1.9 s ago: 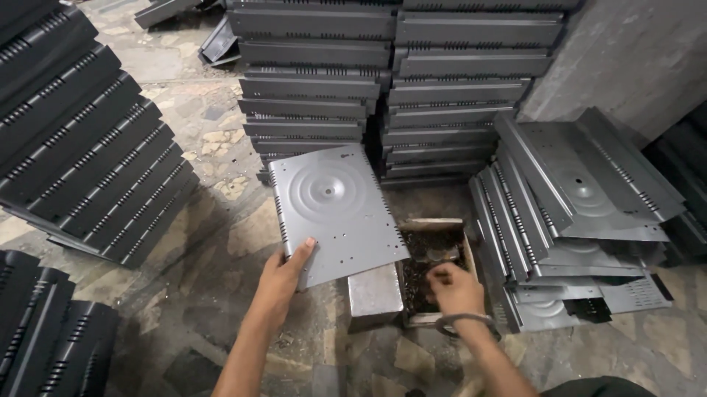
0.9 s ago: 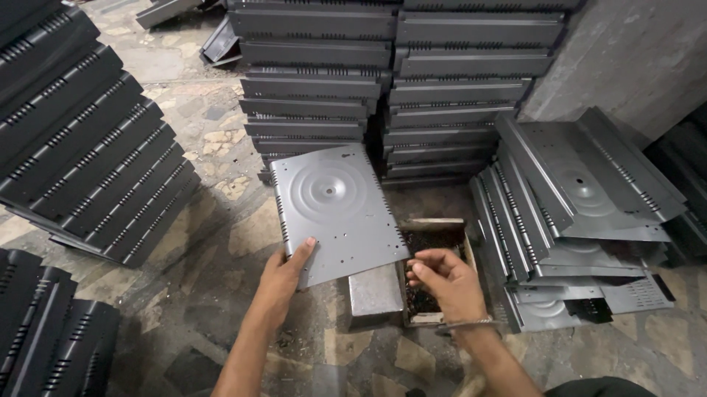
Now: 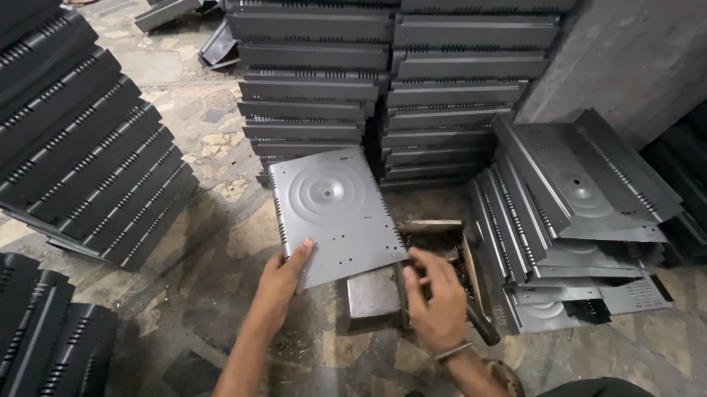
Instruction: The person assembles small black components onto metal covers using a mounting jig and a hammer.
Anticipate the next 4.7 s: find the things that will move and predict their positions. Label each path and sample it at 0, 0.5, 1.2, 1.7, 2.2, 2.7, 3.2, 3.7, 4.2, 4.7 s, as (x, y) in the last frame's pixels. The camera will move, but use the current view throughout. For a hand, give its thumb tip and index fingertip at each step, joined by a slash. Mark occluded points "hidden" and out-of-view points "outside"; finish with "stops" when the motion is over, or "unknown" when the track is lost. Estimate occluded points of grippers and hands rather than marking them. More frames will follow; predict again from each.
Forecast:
hammer with dark handle: (470, 307) (470, 307) (470, 307) (470, 307) (462, 285) (451, 228) (589, 219) (487, 254) (441, 294) (437, 296)
left hand: (308, 244)/(311, 255) (302, 246)/(304, 250) (305, 251)/(301, 239) (305, 250)/(299, 239) (304, 253)/(302, 249) (299, 250)/(298, 247) (298, 249)/(299, 247) stops
right hand: (405, 270)/(410, 251) (419, 271)/(408, 262) (410, 283)/(409, 274) (410, 283)/(409, 275) (441, 288)/(449, 273) (443, 261)/(444, 273) (543, 277)/(522, 286) (481, 304)/(481, 310) (449, 322)/(460, 328) (447, 320)/(456, 332)

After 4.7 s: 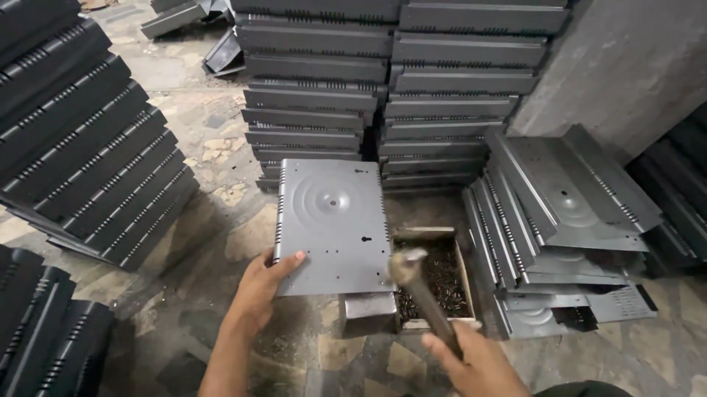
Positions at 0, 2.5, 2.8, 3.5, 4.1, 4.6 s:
gray metal cover: (333, 226) hidden outside hidden hidden hidden
hammer with dark handle: (429, 303) (428, 290) (443, 296) stops
small black component: hidden hidden hidden hidden (375, 284) (349, 279)
right hand: (438, 328)/(447, 339) (442, 284)/(442, 282) (419, 319)/(418, 312) (424, 302)/(413, 293) (392, 283)/(387, 264) (383, 280)/(379, 272)

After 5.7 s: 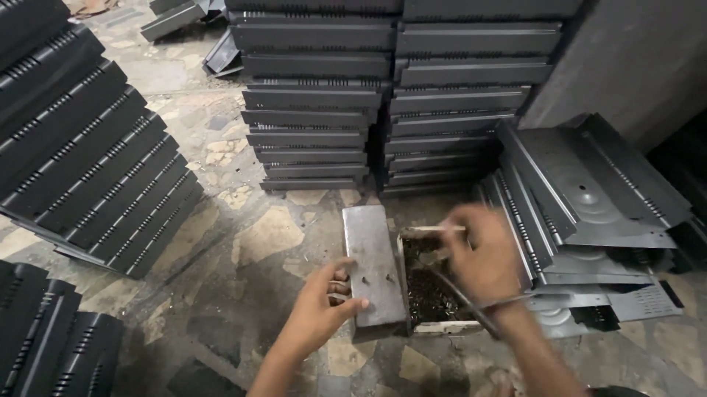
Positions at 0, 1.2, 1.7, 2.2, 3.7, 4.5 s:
gray metal cover: (590, 182) (426, 131) (390, 241) (385, 248) (382, 250) (378, 249)
left hand: (366, 299)/(352, 259) (366, 226)/(321, 171) (350, 265)/(349, 258) (349, 264)/(345, 262) (347, 264)/(340, 268) (345, 266)/(340, 268)
right hand: (444, 228)/(454, 218) (562, 198)/(518, 188) (441, 253)/(441, 257) (433, 256)/(434, 266) (432, 255)/(432, 261) (430, 253)/(431, 258)

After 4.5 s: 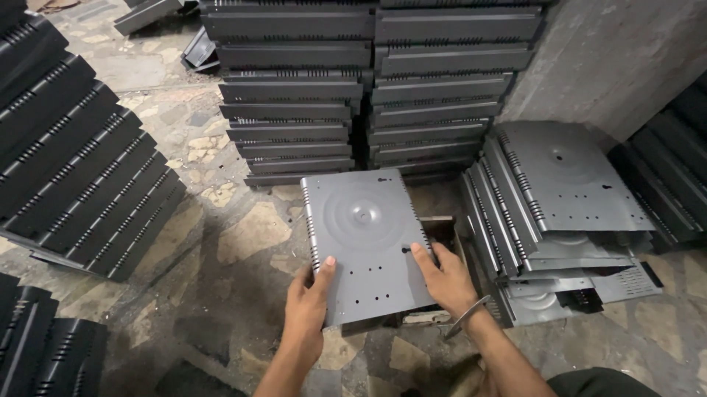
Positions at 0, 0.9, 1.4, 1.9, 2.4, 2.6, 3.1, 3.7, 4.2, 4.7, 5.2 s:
gray metal cover: (366, 243) (367, 241) (370, 240) (370, 242) (367, 244) (371, 244) (369, 240) (371, 242) (370, 243) (369, 242) (344, 235)
hammer with dark handle: hidden hidden (472, 297) (465, 275) (414, 290) (439, 279) (417, 295) (410, 295) (430, 269) hidden (436, 245)
left hand: (330, 262)/(327, 264) (328, 261)/(325, 264) (327, 261)/(331, 263) (327, 261)/(327, 262) (328, 262)/(333, 261) (329, 260)/(333, 263) (328, 260)/(333, 263) (325, 260)/(334, 264) (313, 258)/(332, 261) (312, 257)/(334, 263) (291, 248)/(298, 251)
right hand: (416, 245)/(418, 250) (419, 243)/(425, 246) (462, 272)/(479, 287) (451, 290)/(460, 277) (427, 321)/(440, 312) (445, 320)/(457, 307) (436, 329)/(451, 318) (419, 327)/(433, 319) (415, 317)/(429, 300) (479, 298)/(472, 283) (452, 262)/(467, 274)

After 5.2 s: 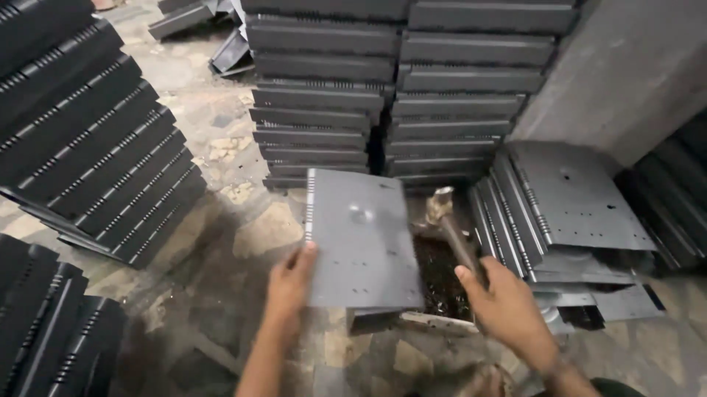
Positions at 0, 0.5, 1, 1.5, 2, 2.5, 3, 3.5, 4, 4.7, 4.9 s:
gray metal cover: (360, 239) (341, 232) (341, 234) (338, 225) (341, 226) (342, 224) (343, 232) (345, 240) stops
hammer with dark handle: (457, 243) (458, 282) (468, 298) stops
left hand: (311, 248)/(315, 251) (300, 246)/(300, 248) (304, 251)/(292, 251) (309, 245)/(308, 259) (313, 242)/(304, 253) (314, 242)/(306, 252) (311, 244)/(307, 258) (315, 255)/(306, 267) stops
right hand: (462, 272)/(477, 284) (452, 305)/(453, 293) (408, 315)/(406, 305) (438, 283)/(433, 275) (410, 293)/(410, 285) (394, 294)/(398, 284) (426, 274)/(412, 269) (419, 290)/(409, 282) stops

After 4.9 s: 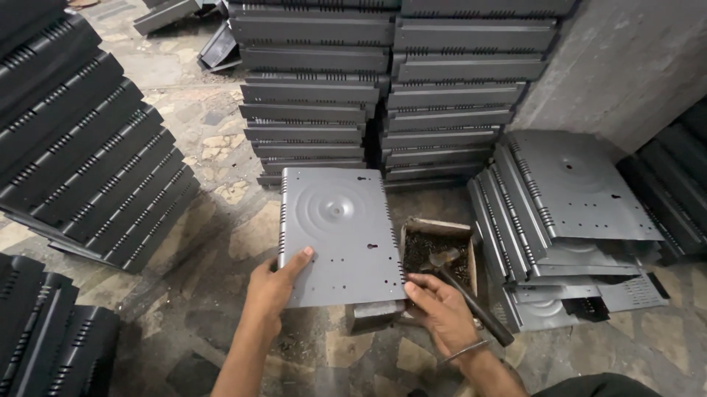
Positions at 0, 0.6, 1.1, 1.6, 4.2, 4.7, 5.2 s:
gray metal cover: (339, 235) (334, 228) (335, 227) (337, 230) hidden outside outside
hammer with dark handle: (468, 298) (447, 272) (435, 301) (492, 277) (431, 293) stops
right hand: (413, 286)/(405, 280) (458, 275)/(454, 286) (445, 322)/(446, 312) (482, 340)/(464, 323) (473, 246)/(436, 268) (441, 251)/(430, 265) (408, 318)/(407, 306)

